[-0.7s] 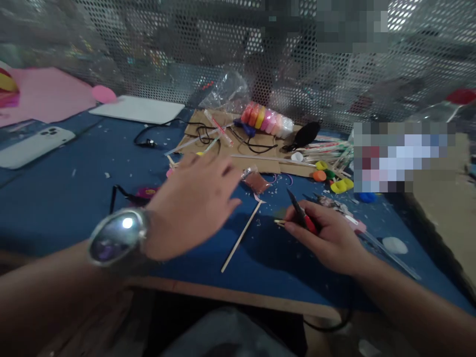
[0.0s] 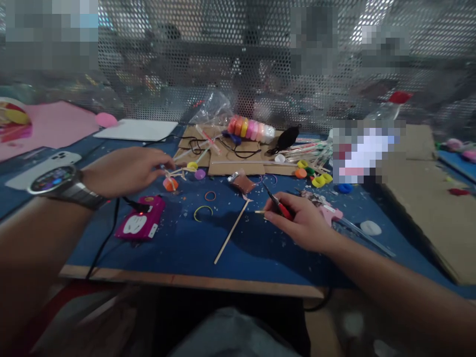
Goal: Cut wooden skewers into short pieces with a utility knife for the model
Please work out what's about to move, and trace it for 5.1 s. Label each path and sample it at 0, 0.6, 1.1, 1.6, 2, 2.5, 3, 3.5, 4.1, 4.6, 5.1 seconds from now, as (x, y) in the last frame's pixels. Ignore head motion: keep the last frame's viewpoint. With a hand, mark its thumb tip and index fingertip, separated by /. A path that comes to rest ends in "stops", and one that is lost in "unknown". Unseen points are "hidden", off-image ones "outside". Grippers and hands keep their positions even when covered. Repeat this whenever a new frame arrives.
red and black utility knife: (279, 204) (280, 206) (281, 206) (280, 207) (280, 206) (273, 191) (249, 202) (243, 204) (245, 203) (250, 193) (249, 198)
skewer model with colored bottle-cap wheels: (181, 176) (185, 179) (211, 197) (228, 209) (227, 208) (223, 208) stops
short wooden skewer piece: (260, 212) (258, 212) (258, 212) (259, 213) (259, 212) (255, 201) (235, 208) (230, 212) (231, 211) (244, 225) (244, 225)
left hand: (166, 170)/(172, 168) (173, 170)/(179, 170) (203, 188)/(210, 184) (226, 204)/(236, 199) (224, 216)/(230, 201) (212, 175)/(216, 176) (215, 211)/(221, 207) (219, 211)/(220, 211) (221, 212)/(220, 210) (219, 210)/(219, 212) (217, 209)/(217, 210)
right hand: (266, 213)/(267, 216) (265, 214)/(267, 215) (265, 214)/(266, 214) (265, 214)/(266, 214) (264, 213)/(265, 214) (257, 201)/(260, 203) (233, 208)/(238, 208) (229, 213)/(233, 213) (231, 208)/(234, 208) (238, 201)/(240, 202) (238, 205)/(239, 206)

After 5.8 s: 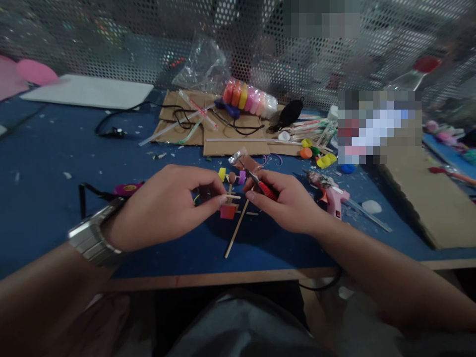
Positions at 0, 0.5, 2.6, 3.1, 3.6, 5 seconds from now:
red and black utility knife: (262, 185) (262, 186) (268, 180) (267, 182) (266, 174) (267, 177)
right hand: (247, 195)/(247, 194) (247, 195)/(247, 193) (255, 188)/(253, 187) (253, 189)/(251, 186) (256, 184)/(252, 180) (256, 186)/(253, 179)

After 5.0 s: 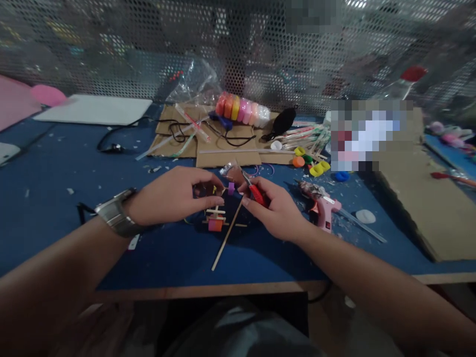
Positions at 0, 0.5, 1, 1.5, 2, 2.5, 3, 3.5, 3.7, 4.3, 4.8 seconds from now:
skewer model with colored bottle-cap wheels: (217, 210) (218, 209) (218, 210) (216, 211) (216, 211) (214, 207) (193, 187) (193, 184) (195, 184) (198, 182) (185, 165)
left hand: (227, 201)/(222, 191) (225, 201)/(222, 191) (226, 202)/(225, 189) (226, 200)/(224, 191) (224, 225)/(223, 214) (215, 211)/(216, 211) (184, 175)/(190, 173) (181, 175)/(183, 172) (183, 176)/(185, 169) (186, 178)/(184, 177) (172, 159)/(172, 158)

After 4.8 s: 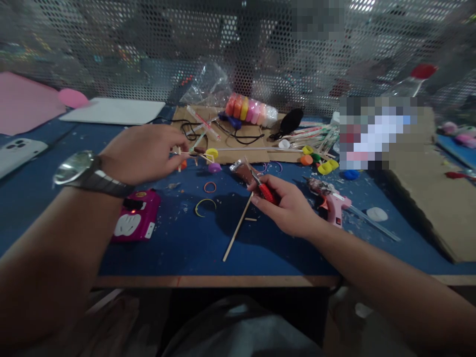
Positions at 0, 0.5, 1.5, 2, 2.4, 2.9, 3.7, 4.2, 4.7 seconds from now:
red and black utility knife: (265, 190) (265, 191) (264, 190) (267, 177) (290, 168) (271, 176) (279, 191) (292, 177) (294, 183)
skewer model with colored bottle-cap wheels: (198, 161) (195, 164) (189, 162) (189, 167) stops
long wooden skewer: (238, 226) (238, 226) (238, 226) (238, 226) (238, 226) (244, 205) (256, 224) (270, 204) (267, 213)
left hand: (186, 154)/(185, 154) (185, 162)/(179, 162) (185, 161)/(179, 152) (192, 167)/(188, 152) (229, 187)/(223, 165) (241, 222)/(232, 226) (253, 222)/(247, 232) unknown
right hand: (252, 199)/(249, 192) (252, 199)/(250, 193) (251, 199)/(249, 192) (252, 186)/(250, 185) (279, 153)/(266, 164) (266, 183)/(263, 175) (265, 195)/(262, 190) (272, 180)/(275, 190) (270, 189)/(273, 193)

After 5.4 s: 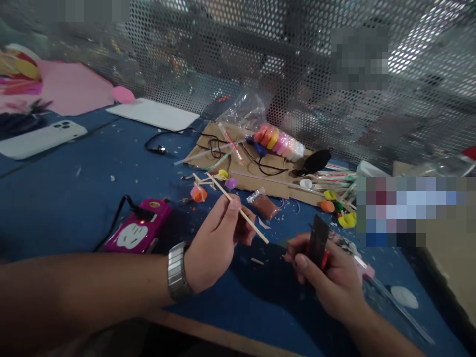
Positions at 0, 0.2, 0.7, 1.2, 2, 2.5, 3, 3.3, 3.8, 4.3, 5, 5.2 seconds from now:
red and black utility knife: (318, 246) (312, 248) (310, 245) (308, 249) (299, 237) (274, 241) (239, 183) (231, 184) (240, 174) (229, 174) (223, 180) (223, 180)
long wooden skewer: (238, 208) (247, 214) (257, 217) (264, 232) (303, 350) outside outside outside outside outside outside outside
short wooden skewer piece: (257, 261) (257, 261) (257, 261) (257, 261) (257, 261) (257, 262) (224, 205) (217, 201) (218, 194) (214, 191) stops
left hand: (241, 196)/(245, 214) (254, 204)/(253, 220) (277, 228)/(271, 232) (280, 231)/(271, 247) outside outside outside outside outside outside outside outside
right hand: (291, 255)/(286, 247) (284, 257)/(282, 247) (279, 258)/(280, 250) (280, 259)/(278, 251) (277, 260)/(285, 249) (264, 264)/(266, 256) (229, 206)/(235, 197) (226, 203)/(226, 193) (226, 196)/(229, 190) (226, 195)/(223, 187) (224, 192)/(216, 187) (223, 193)/(215, 185)

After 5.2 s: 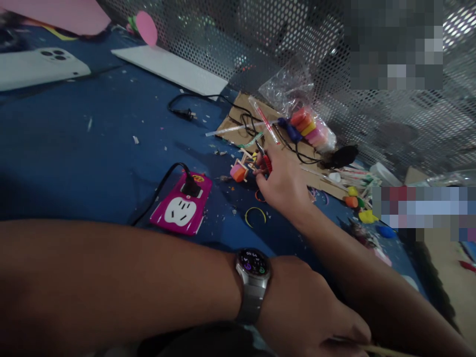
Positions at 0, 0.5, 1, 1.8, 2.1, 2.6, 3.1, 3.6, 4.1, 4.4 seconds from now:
red and black utility knife: (265, 159) (262, 162) (266, 160) (340, 204) (347, 201) (353, 197) (313, 159) (275, 129) (356, 185) (361, 222)
long wooden skewer: (388, 351) (388, 350) (397, 349) (391, 338) (389, 336) (381, 320) (385, 340) (389, 327) (315, 212) (306, 197)
short wooden skewer piece: (253, 170) (253, 171) (254, 170) (319, 212) (330, 209) hidden hidden hidden hidden hidden
left hand: outside/(344, 352) outside/(341, 349) outside/(330, 346) outside/(325, 342) (362, 356)/(326, 343) (370, 352)/(327, 337) outside/(323, 345) outside/(329, 343) (334, 199)/(325, 223) (327, 189)/(325, 209)
right hand: (262, 172)/(256, 163) (261, 171)/(253, 161) (265, 174)/(258, 164) (323, 218)/(330, 215) (335, 212)/(342, 211) (340, 208)/(346, 207) (297, 180)/(301, 173) (266, 150)/(263, 147) (338, 190)/(329, 187) (330, 230)/(328, 226)

